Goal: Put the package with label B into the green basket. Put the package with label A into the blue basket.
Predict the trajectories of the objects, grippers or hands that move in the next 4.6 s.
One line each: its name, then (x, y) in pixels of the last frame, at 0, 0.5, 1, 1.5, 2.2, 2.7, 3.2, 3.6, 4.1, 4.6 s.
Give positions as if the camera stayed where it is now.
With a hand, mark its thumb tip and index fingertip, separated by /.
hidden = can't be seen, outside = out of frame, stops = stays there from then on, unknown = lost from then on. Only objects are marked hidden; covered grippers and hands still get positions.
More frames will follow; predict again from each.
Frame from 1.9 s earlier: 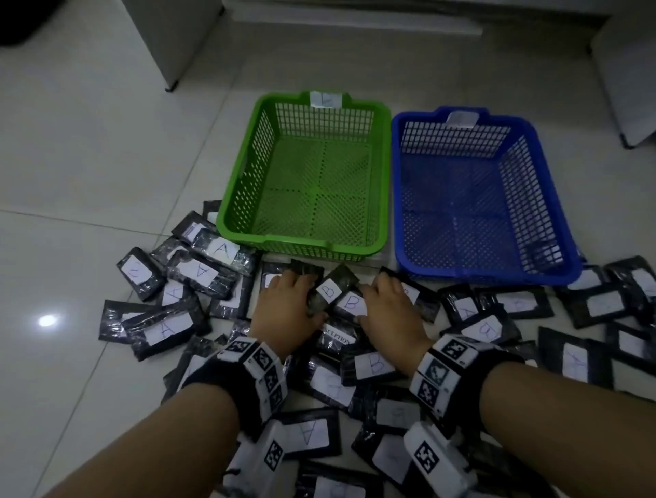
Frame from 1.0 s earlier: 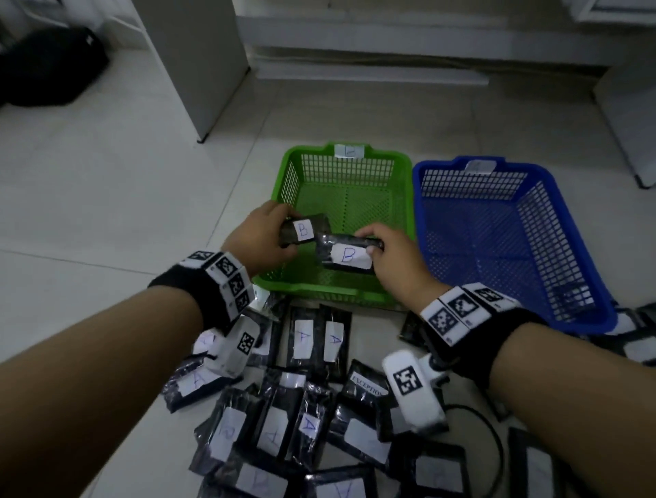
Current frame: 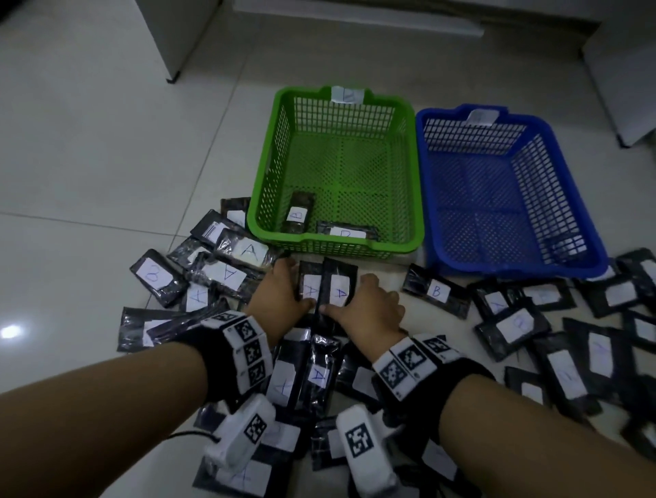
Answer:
black package labeled A: (310, 286) (329, 286) (485, 203) (463, 252) (458, 243) stops
black package labeled A: (338, 287) (371, 270) (548, 216) (510, 253) (515, 252) stops
small black package labeled B: (437, 291) (437, 291) (437, 291) (437, 291) (450, 299) (419, 289) (322, 207) (330, 224) (331, 230) (331, 230)
black package labeled B: (512, 327) (512, 327) (512, 327) (512, 327) (504, 335) (495, 289) (379, 214) (363, 231) (382, 239) (382, 239)
shiny black package with printed label: (376, 335) (376, 335) (376, 335) (376, 335) (376, 335) (376, 335) (376, 335) (376, 335) (374, 334) (368, 307)
black package labeled B: (406, 357) (406, 357) (406, 357) (406, 357) (406, 357) (406, 357) (406, 357) (406, 357) (400, 355) (402, 289)
left hand: (314, 301)/(294, 268) (331, 286)/(325, 282) (475, 210)/(480, 188) (459, 244)/(461, 234) (435, 318)/(440, 283) (423, 309)/(418, 270) (308, 220)/(312, 203) (325, 233)/(328, 226) (376, 362)/(365, 307) (386, 336)/(374, 312)
right hand: (320, 304)/(358, 293) (370, 273)/(377, 263) (552, 222)/(544, 211) (528, 242)/(509, 231) (511, 351)/(500, 316) (495, 292)/(488, 268) (394, 213)/(388, 200) (393, 227)/(369, 214) (414, 370)/(411, 337) (422, 291)/(406, 286)

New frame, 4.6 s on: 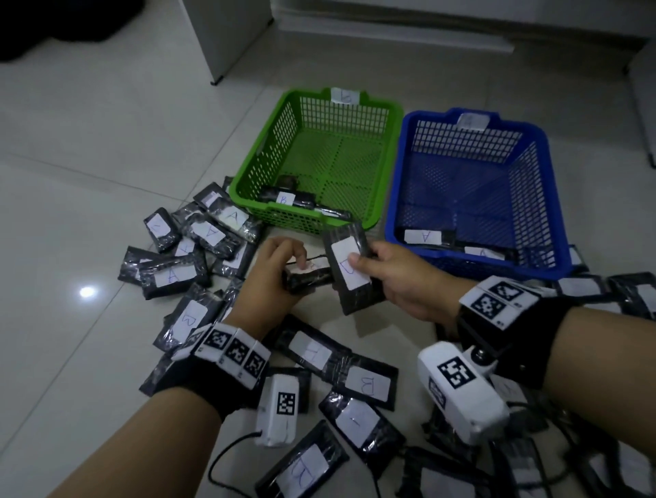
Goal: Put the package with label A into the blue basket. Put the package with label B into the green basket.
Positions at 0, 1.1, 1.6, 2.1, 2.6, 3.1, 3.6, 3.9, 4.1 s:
shiny black package with printed label: (309, 271) (276, 194) stops
black package labeled B: (352, 266) (327, 206) (338, 194) stops
small shiny black package labeled A: hidden hidden (262, 324) (268, 242) (292, 213) (457, 223) (426, 242) stops
black package with white label: (311, 350) (311, 350) (301, 342) (322, 222) (333, 200) (333, 207) stops
black package labeled A: (450, 300) (450, 300) (450, 300) (450, 300) (450, 300) (450, 300) (453, 309) (452, 305) (451, 314)
black package labeled B: (504, 385) (504, 385) (504, 385) (504, 385) (504, 385) (504, 385) (506, 383) (500, 379) (517, 365)
left hand: (316, 297)/(302, 269) (265, 213)/(270, 204) (270, 351)/(251, 312) (273, 265)/(256, 230) (296, 234)/(285, 199) (438, 241)/(446, 214) (460, 301)/(438, 282) (469, 327)/(425, 282) (462, 334)/(438, 318)
right hand: (347, 257)/(339, 254) (342, 211)/(331, 193) (306, 360)/(316, 329) (323, 216)/(321, 204) (360, 206)/(348, 192) (514, 312)/(521, 265) (497, 368)/(513, 340) (497, 376)/(504, 364) (520, 347)/(512, 344)

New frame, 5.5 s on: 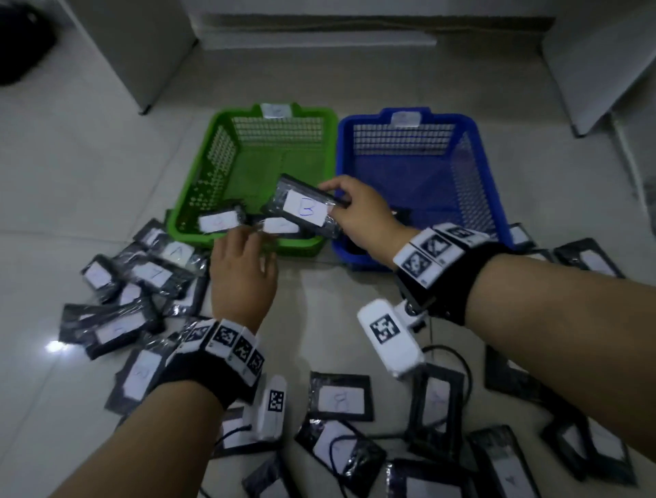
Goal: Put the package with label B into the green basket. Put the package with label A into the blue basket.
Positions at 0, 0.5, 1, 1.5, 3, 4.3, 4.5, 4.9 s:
black package labeled B: (305, 206) (284, 222) (284, 222) (284, 222) hidden hidden hidden hidden
black package labeled B: (341, 398) (341, 398) (341, 396) (359, 272) (286, 219) stops
black package labeled A: (436, 407) (436, 407) (429, 406) (418, 339) (392, 250) hidden hidden hidden
black package labeled A: (338, 449) (338, 449) (338, 449) (338, 449) (338, 449) (398, 235) (405, 243) hidden
black package labeled A: (238, 432) (238, 432) (238, 432) (238, 432) (238, 432) (327, 248) (377, 234) (406, 243)
left hand: (266, 260)/(262, 243) (286, 295)/(289, 264) (344, 431)/(347, 371) (359, 292)/(350, 249) (253, 363)/(259, 345) (322, 262)/(317, 237) (356, 243)/(363, 219) (377, 250)/(389, 236)
right hand: (329, 208)/(320, 190) (339, 245)/(318, 239) (417, 440)/(415, 353) (418, 315)/(419, 305) (343, 367)/(325, 353) (409, 229)/(384, 217) (424, 236)/(411, 218) (495, 302)/(474, 273)

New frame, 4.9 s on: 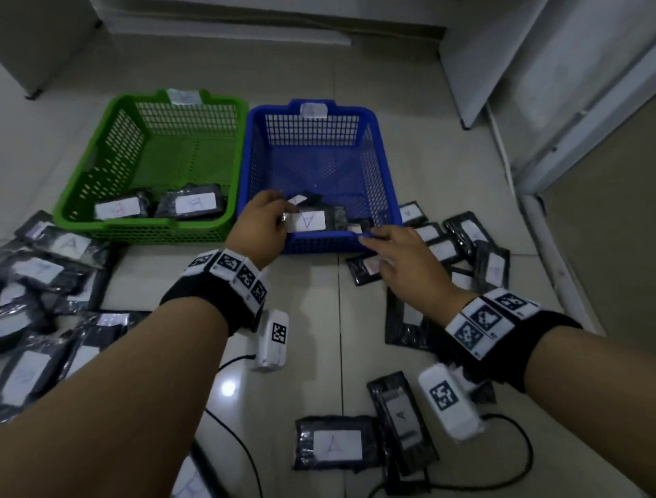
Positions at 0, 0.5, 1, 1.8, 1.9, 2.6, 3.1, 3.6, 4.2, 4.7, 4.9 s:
black package labeled B: (367, 267) (367, 267) (377, 267) (274, 230) (256, 202) (174, 181) (190, 195) stops
wide black package labeled A: (410, 318) (412, 314) (419, 314) (328, 160) (309, 159) (296, 175) stops
black package labeled B: (449, 379) (449, 379) (449, 379) (449, 379) hidden hidden hidden hidden (450, 376) (405, 309) (369, 273)
black package labeled B: (471, 362) (471, 362) (471, 362) (471, 362) hidden hidden hidden hidden (476, 360) (450, 310) (413, 280)
left hand: (281, 226)/(293, 213) (354, 290)/(358, 268) (367, 289)/(356, 263) (243, 228)/(223, 210) (228, 204)/(204, 195) (145, 188)/(128, 169) (197, 233)/(192, 225) (292, 293)/(302, 287) (453, 395)/(441, 344) (394, 312)/(403, 305) (361, 281)/(361, 256)
right hand: (385, 265)/(367, 242) (401, 337)/(411, 279) (405, 321)/(412, 282) (347, 169)/(347, 158) (329, 166)/(325, 158) (283, 195)/(278, 196) (288, 260)/(279, 235) (402, 307)/(385, 287) (464, 371)/(479, 342) (446, 310)/(447, 297) (411, 277)/(410, 266)

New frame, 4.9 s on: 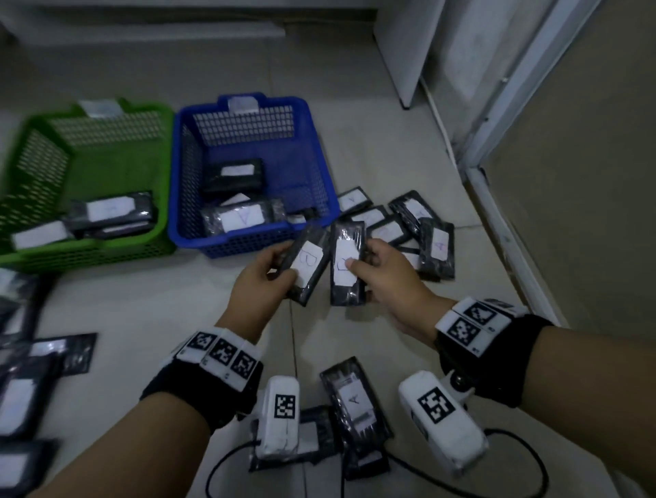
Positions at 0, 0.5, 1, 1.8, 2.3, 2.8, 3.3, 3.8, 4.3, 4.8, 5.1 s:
black package labeled B: (306, 263) (69, 207) (33, 222) stops
black package labeled B: (347, 264) (155, 199) (97, 201) stops
black package labeled A: (305, 436) (305, 436) (305, 436) (304, 436) (253, 354) (216, 255) (230, 187) (223, 188) stops
black package labeled A with barcode: (355, 400) (355, 400) (355, 400) (350, 399) (329, 348) (289, 238) (297, 188) (287, 192) stops
black package labeled A with barcode: (366, 462) (366, 462) (366, 462) (366, 462) (366, 462) (366, 462) (366, 462) (366, 462) (250, 406) (172, 409) (177, 357)
long black package labeled B: outside outside outside outside outside outside outside outside outside outside (125, 435)
left hand: (297, 271)/(296, 247) (53, 214)/(34, 207) (23, 277)/(18, 257) (300, 466)/(307, 399) (247, 330)/(244, 332) (211, 272)/(195, 231) (224, 208)/(220, 192) (284, 316)/(297, 310) (177, 411)/(186, 392) outside/(129, 464) (114, 423)/(103, 409)
right hand: (345, 261)/(343, 250) (166, 210)/(157, 201) (134, 229)/(113, 227) (342, 412)/(355, 362) (321, 330)/(321, 333) (284, 218)/(284, 214) (298, 194)/(291, 186) (348, 393)/(362, 362) (244, 399)/(260, 389) (174, 397)/(184, 388) (173, 331)/(180, 328)

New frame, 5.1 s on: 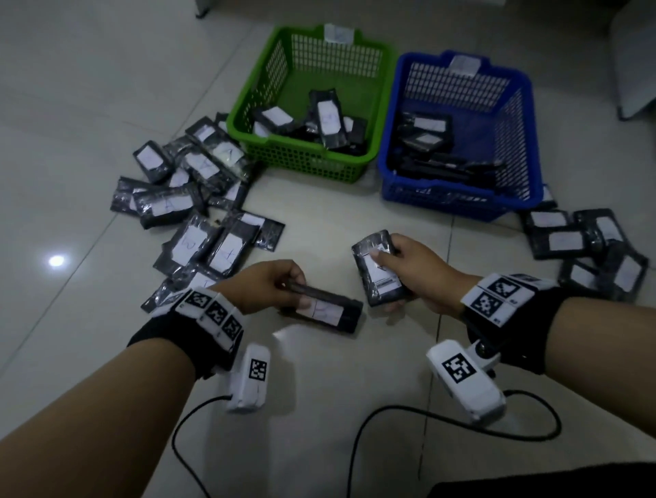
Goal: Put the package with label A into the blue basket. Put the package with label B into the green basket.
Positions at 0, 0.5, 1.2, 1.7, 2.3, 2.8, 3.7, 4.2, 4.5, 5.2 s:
black package labeled A with barcode: (379, 268) (432, 142) (409, 151) stops
long black package labeled B: (323, 309) (341, 124) (361, 122) (363, 121) (363, 121) (363, 121) (363, 121) (363, 121) (363, 121) hidden
small black package labeled B: (581, 276) (581, 276) (581, 276) (578, 279) (575, 283) (569, 222) (437, 111) (332, 96) (341, 91) hidden
black package labeled A: (624, 272) (624, 272) (624, 272) (624, 272) (619, 281) (608, 238) (454, 145) (440, 147) stops
left hand: (308, 297)/(303, 283) (313, 129)/(297, 123) (354, 157)/(355, 150) (514, 200)/(529, 197) (571, 300)/(579, 266) (567, 222)/(574, 197) (434, 119)/(416, 100) (347, 123)/(329, 101) (354, 132)/(338, 107) (577, 231)/(593, 228)
right hand: (374, 247)/(372, 247) (430, 148)/(447, 135) (443, 204)/(443, 179) (571, 262)/(565, 242) (605, 282)/(624, 285) (624, 238)/(609, 230) (464, 156)/(472, 137) (410, 174)/(415, 151) (406, 187)/(408, 156) (604, 248)/(619, 231)

